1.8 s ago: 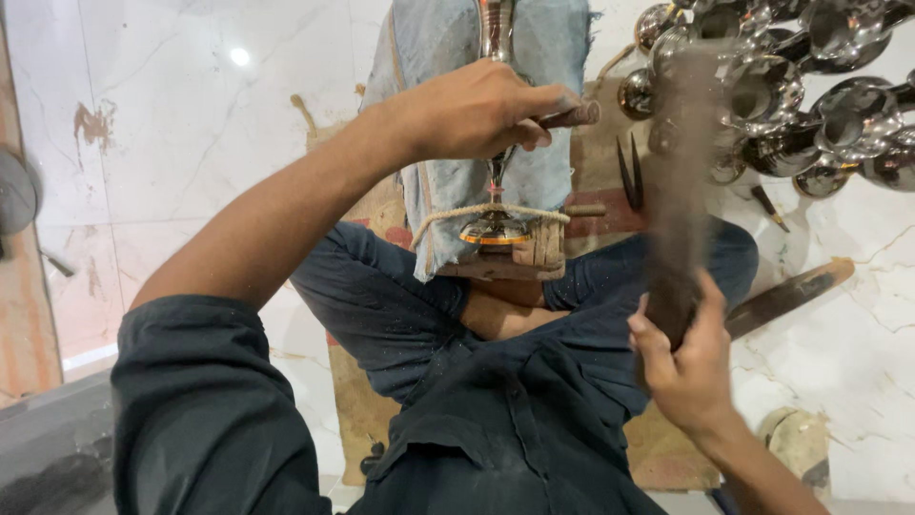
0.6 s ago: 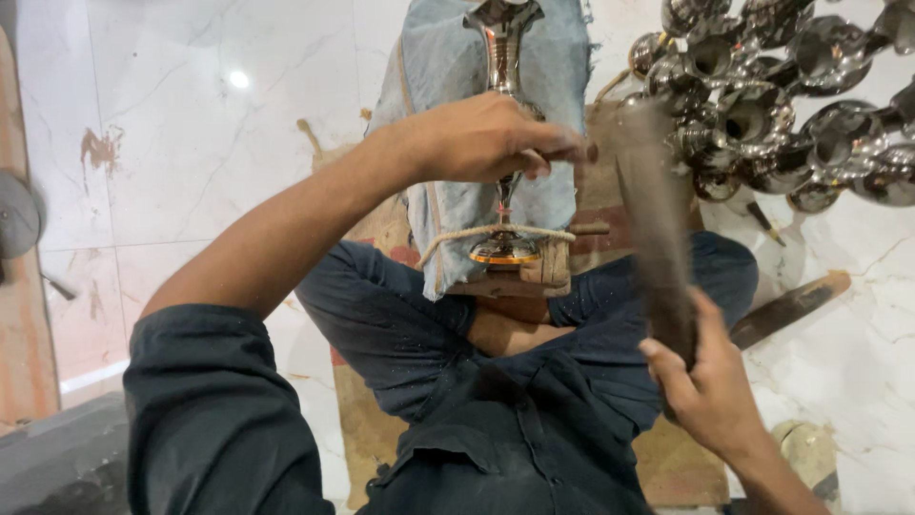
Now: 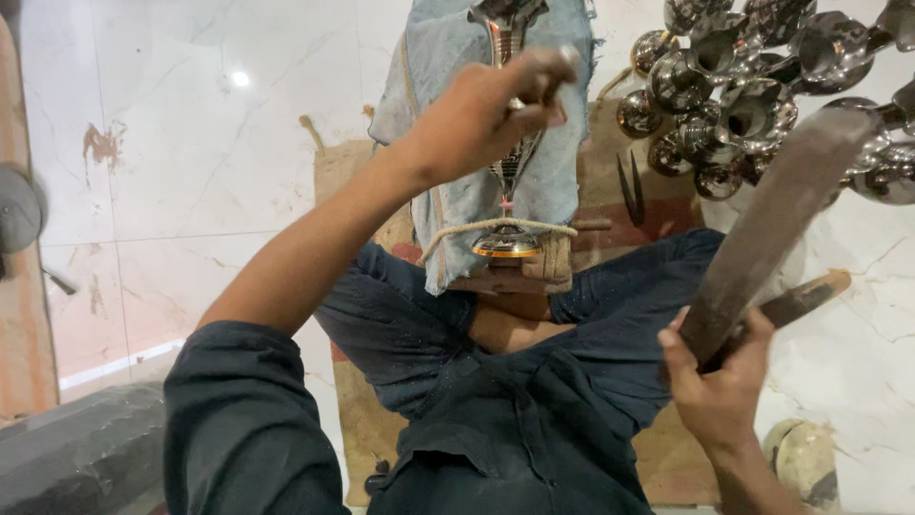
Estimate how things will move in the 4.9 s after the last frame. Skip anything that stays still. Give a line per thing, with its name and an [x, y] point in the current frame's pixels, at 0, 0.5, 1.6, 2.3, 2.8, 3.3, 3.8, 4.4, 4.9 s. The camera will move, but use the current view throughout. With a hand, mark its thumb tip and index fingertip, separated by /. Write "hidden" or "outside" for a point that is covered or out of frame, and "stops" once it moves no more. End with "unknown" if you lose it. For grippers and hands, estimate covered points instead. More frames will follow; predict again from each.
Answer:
flat dark wooden mallet stick: [772, 236] [838, 151] [676, 132] [670, 149] [803, 119] [736, 113] [641, 56] [639, 59] [613, 69]
small metal engraving chisel: [540, 86] [557, 117] [555, 115] [547, 123] [549, 122] [521, 91] stops
left hand: [558, 117]/[575, 75] [545, 148]/[561, 106] [545, 147]/[571, 101] [545, 149]/[570, 113] [544, 152]/[564, 116] [528, 116]/[527, 66] [523, 115]/[525, 71] stops
right hand: [668, 334]/[719, 304] [728, 164]/[753, 170] [714, 179]/[738, 159] [713, 185]/[737, 175] [698, 200]/[735, 187] [688, 210]/[756, 139] [736, 124]/[754, 58] [727, 128]/[683, 27] [739, 135]/[688, 33]

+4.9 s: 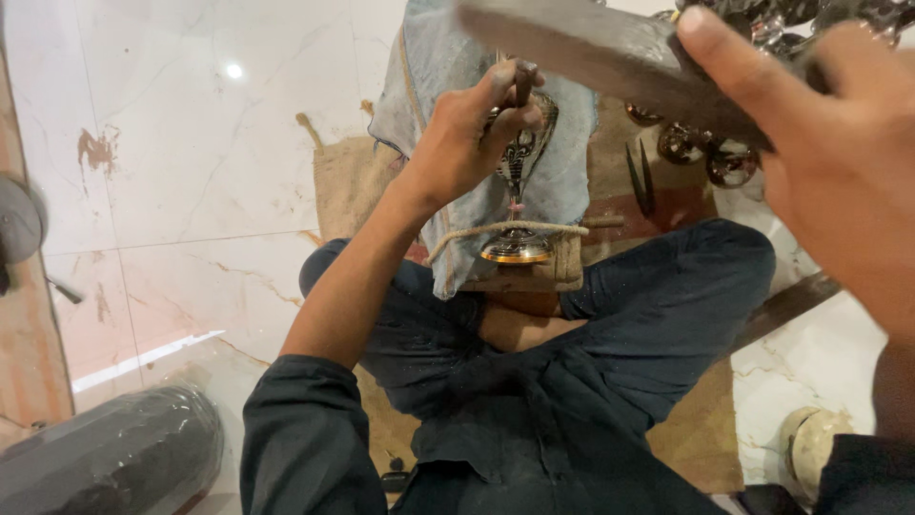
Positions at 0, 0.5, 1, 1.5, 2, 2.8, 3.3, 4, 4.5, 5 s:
flat dark wooden mallet stick: [629, 64] [646, 71] [788, 63] [862, 142] [781, 18] [552, 18] [619, 8] [583, 10] outside outside
small metal engraving chisel: [522, 89] [528, 90] [532, 92] [488, 57] [519, 66] [519, 74] [524, 71] [492, 73] [515, 57] [508, 63]
left hand: [529, 110]/[530, 70] [539, 116]/[542, 71] [539, 118]/[545, 73] [521, 84]/[501, 40] [534, 96]/[524, 47] [534, 96]/[522, 48] [537, 95]/[535, 58] [522, 80]/[507, 54] [534, 87]/[523, 39] [528, 88]/[511, 41]
right hand: [764, 130]/[713, 26] [784, 137]/[717, 45] [743, 127]/outside [723, 178]/[792, 131] [696, 87]/outside [742, 73]/outside [758, 67]/outside [716, 69]/outside [709, 38]/outside [650, 45]/outside

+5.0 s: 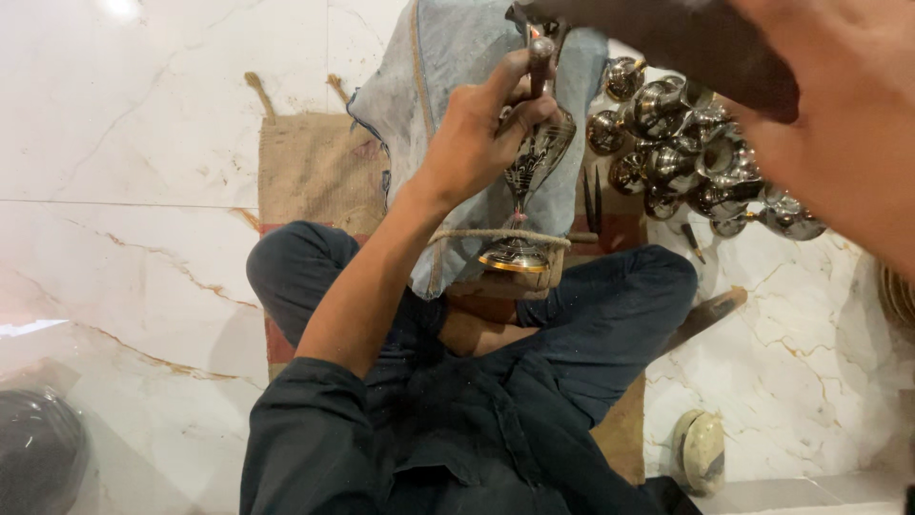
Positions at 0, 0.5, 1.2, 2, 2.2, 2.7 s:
flat dark wooden mallet stick: [686, 40] [681, 87] [781, 168] [680, 147] [683, 153] [692, 158]
small metal engraving chisel: [538, 74] [528, 76] [575, 96] stops
left hand: [550, 102]/[547, 54] [543, 92]/[540, 52] [566, 127]/[592, 74] [563, 136]/[597, 83] stops
right hand: [697, 90]/outside [791, 210]/[795, 117] [702, 235]/[767, 203] [724, 211]/[777, 151] [723, 222]/[776, 159] [726, 224]/[775, 153]

